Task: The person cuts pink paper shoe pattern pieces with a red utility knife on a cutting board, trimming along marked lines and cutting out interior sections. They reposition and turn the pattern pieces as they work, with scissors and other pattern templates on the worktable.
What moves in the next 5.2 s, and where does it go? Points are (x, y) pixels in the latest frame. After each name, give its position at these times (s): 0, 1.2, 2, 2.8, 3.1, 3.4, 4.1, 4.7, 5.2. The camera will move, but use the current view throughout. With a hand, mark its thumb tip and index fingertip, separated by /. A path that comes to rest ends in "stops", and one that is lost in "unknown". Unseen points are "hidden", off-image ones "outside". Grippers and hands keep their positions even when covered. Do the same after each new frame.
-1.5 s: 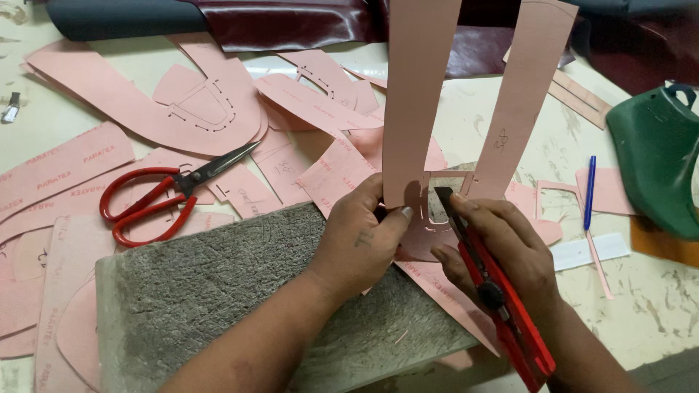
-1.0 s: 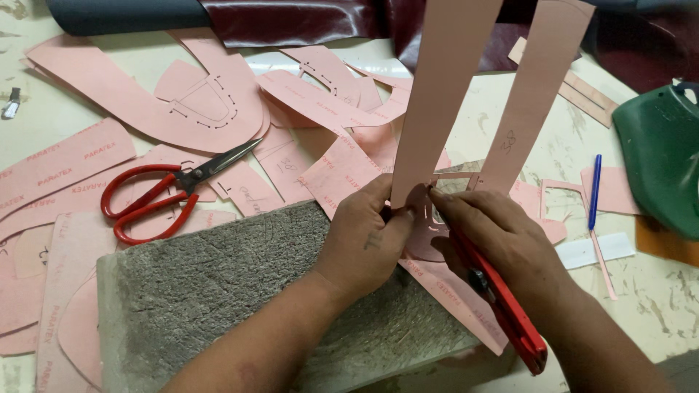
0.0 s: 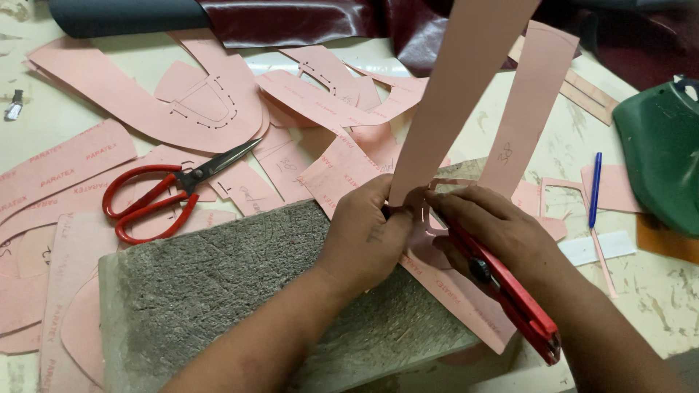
red utility knife: (497, 278) (552, 295) (516, 301) (506, 288) (496, 290) (486, 294) (492, 293) stops
pink U-shaped paper shoe pattern marked 38: (494, 183) (496, 183) (490, 173) (490, 175) (485, 166) (481, 158) stops
left hand: (409, 209)/(422, 200) (400, 192)/(405, 188) (396, 188)/(401, 187) (404, 191)/(411, 192) (399, 195)/(406, 193) (397, 201)/(403, 198) (401, 198)/(413, 198) (405, 199)/(421, 202) (402, 199)/(414, 207)
right hand: (447, 239)/(431, 196) (459, 246)/(470, 228) (446, 253)/(458, 227) (438, 240)/(449, 213) (436, 237)/(445, 210) (428, 237)/(445, 210) (432, 236)/(442, 213) (429, 236)/(440, 209) (429, 236)/(435, 213)

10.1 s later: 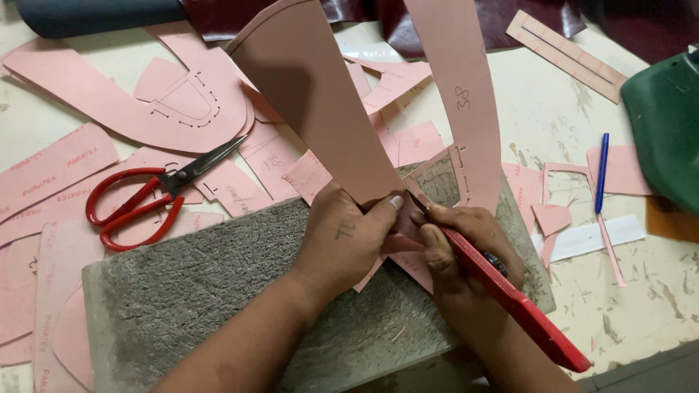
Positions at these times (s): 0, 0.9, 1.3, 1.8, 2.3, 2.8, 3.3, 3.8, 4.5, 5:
red utility knife: (500, 284) (503, 288) (500, 279) (578, 309) (523, 279) (532, 265) (533, 297) (508, 297) (473, 314) (461, 314)
pink U-shaped paper shoe pattern marked 38: (476, 151) (483, 153) (481, 156) (505, 183) (484, 194) (476, 210) (472, 214) (475, 212) stops
left hand: (400, 196)/(411, 202) (408, 197)/(424, 205) (399, 202)/(413, 205) (399, 199)/(405, 192) (402, 205)/(406, 191) (393, 207)/(392, 208) (375, 216)/(336, 178) (376, 216)/(336, 181) (377, 216)/(347, 189) (375, 212)/(357, 183)
right hand: (427, 231)/(433, 211) (431, 229)/(436, 207) (426, 227)/(433, 203) (492, 254)/(536, 222) (450, 251)/(491, 200) (462, 257)/(483, 221) (464, 263)/(464, 237) (446, 261)/(445, 238) (428, 262)/(435, 248) (427, 265)/(435, 257)

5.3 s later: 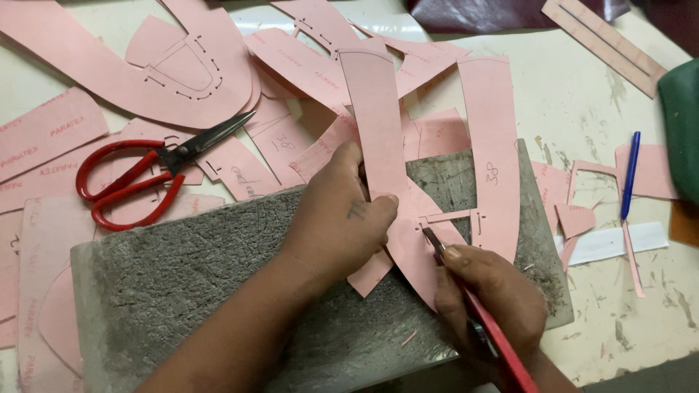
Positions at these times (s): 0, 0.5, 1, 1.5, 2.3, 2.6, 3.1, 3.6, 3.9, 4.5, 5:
red utility knife: (482, 317) (503, 311) (477, 314) (500, 317) (548, 313) (581, 304) (580, 291) (585, 282) (563, 276) (554, 326) (532, 312)
pink U-shaped paper shoe pattern marked 38: (497, 212) (497, 211) (497, 212) (495, 208) (515, 179) (498, 167) (502, 173) (468, 215) (444, 221) (438, 222) (438, 219)
left hand: (391, 201)/(374, 164) (397, 204)/(393, 191) (393, 202)/(390, 190) (395, 192)/(396, 183) (383, 166)/(393, 153) (365, 141)/(372, 138) (359, 143)/(362, 141) (395, 162)/(377, 160) (413, 241)/(404, 231) (413, 254)/(397, 248) (416, 248)/(401, 244)
right hand: (442, 266)/(454, 252) (453, 269)/(461, 246) (439, 266)/(449, 252) (453, 258)/(464, 243) (524, 292)/(540, 253) (591, 297)/(552, 241) (596, 277)/(542, 224) (520, 260)/(497, 245) (500, 258)/(479, 244) (479, 280)/(479, 243) (463, 268)/(462, 242)

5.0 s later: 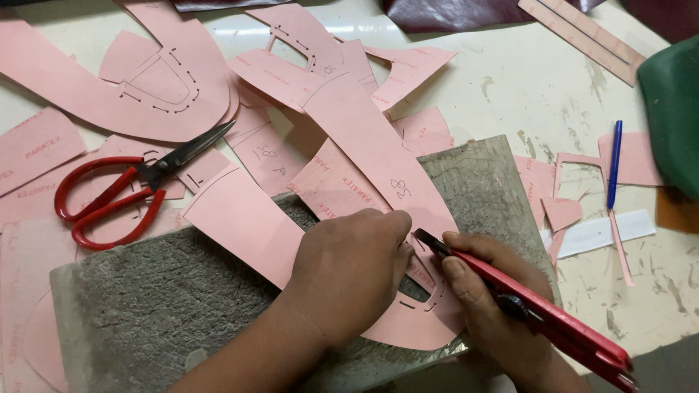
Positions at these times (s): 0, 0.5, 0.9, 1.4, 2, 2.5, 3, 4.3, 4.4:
red utility knife: (524, 306) (520, 305) (510, 309) (504, 313) (504, 319) (499, 320) (504, 324) (521, 310) (530, 309)
right hand: (454, 265)/(452, 239) (452, 262)/(450, 241) (446, 264)/(445, 244) (443, 269)/(447, 248) (446, 275)/(450, 249) (443, 271)/(453, 252) (450, 288)/(457, 265) (450, 275)/(446, 254) (456, 271)/(455, 247)

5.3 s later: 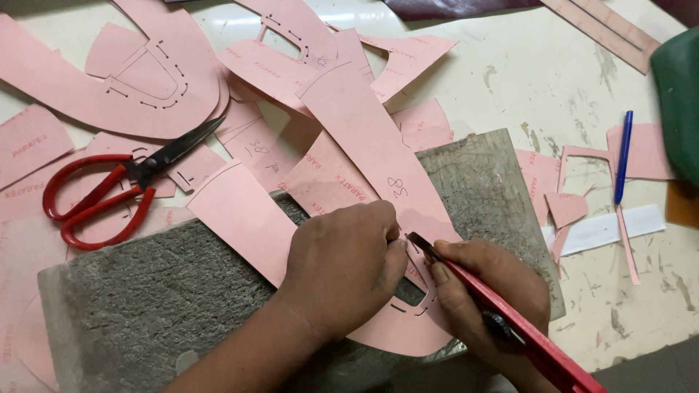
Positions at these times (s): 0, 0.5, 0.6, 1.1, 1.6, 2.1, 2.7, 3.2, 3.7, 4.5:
red utility knife: (506, 313) (501, 316) (502, 317) (501, 318) (498, 321) (497, 325) (493, 326) (495, 328) (487, 325) (537, 311)
pink U-shaped paper shoe pattern marked 38: (423, 218) (422, 218) (423, 218) (423, 219) (423, 219) (423, 220) (424, 221) (426, 225) (430, 226) (437, 205)
left hand: (398, 245)/(384, 244) (397, 245)/(382, 244) (397, 245)/(382, 244) (397, 246)/(381, 247) (395, 245)/(381, 245) (398, 246)/(380, 246) (397, 246)/(384, 246) (403, 247)/(385, 245) (399, 251)/(397, 246) (412, 229)/(394, 231)
right hand: (443, 272)/(444, 246) (443, 271)/(446, 248) (442, 271)/(448, 248) (444, 272)/(450, 252) (442, 274)/(450, 254) (443, 278)/(453, 258) (446, 281)/(456, 264) (453, 297)/(460, 274) (443, 292)/(451, 269) (501, 293)/(501, 243)

